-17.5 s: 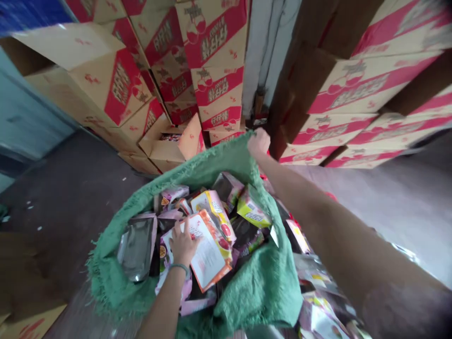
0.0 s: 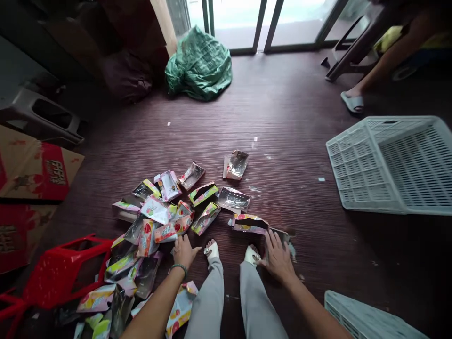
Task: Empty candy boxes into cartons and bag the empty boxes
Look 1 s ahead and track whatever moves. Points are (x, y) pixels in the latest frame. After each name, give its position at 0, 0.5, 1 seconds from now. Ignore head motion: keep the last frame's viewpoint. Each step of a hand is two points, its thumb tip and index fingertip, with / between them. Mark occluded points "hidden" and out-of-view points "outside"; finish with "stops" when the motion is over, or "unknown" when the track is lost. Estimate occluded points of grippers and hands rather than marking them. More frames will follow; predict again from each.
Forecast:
green and pink candy box: (206, 218) (210, 215) (204, 196)
pink and yellow candy box: (249, 224) (249, 220) (238, 201)
left hand: (198, 247)/(187, 240) (210, 220)/(205, 216) (205, 196)/(201, 191)
right hand: (260, 259)/(265, 236) (255, 225)/(252, 215) (238, 201)/(241, 195)

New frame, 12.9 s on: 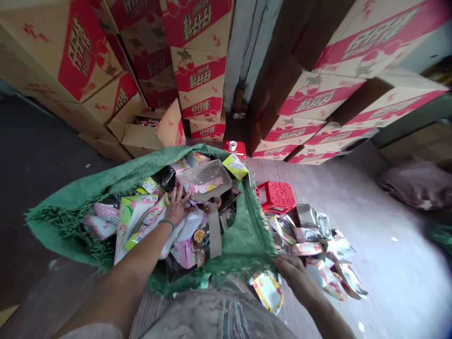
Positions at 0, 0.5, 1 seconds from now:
large green woven sack: (159, 217) (189, 232) (192, 230)
green and pink candy box: (140, 226) (140, 226) (185, 267)
left hand: (193, 205)/(190, 190) (207, 224)/(213, 210) (168, 239)/(162, 217)
right hand: (276, 255)/(281, 271) (295, 263)/(300, 279) (295, 179)/(290, 186)

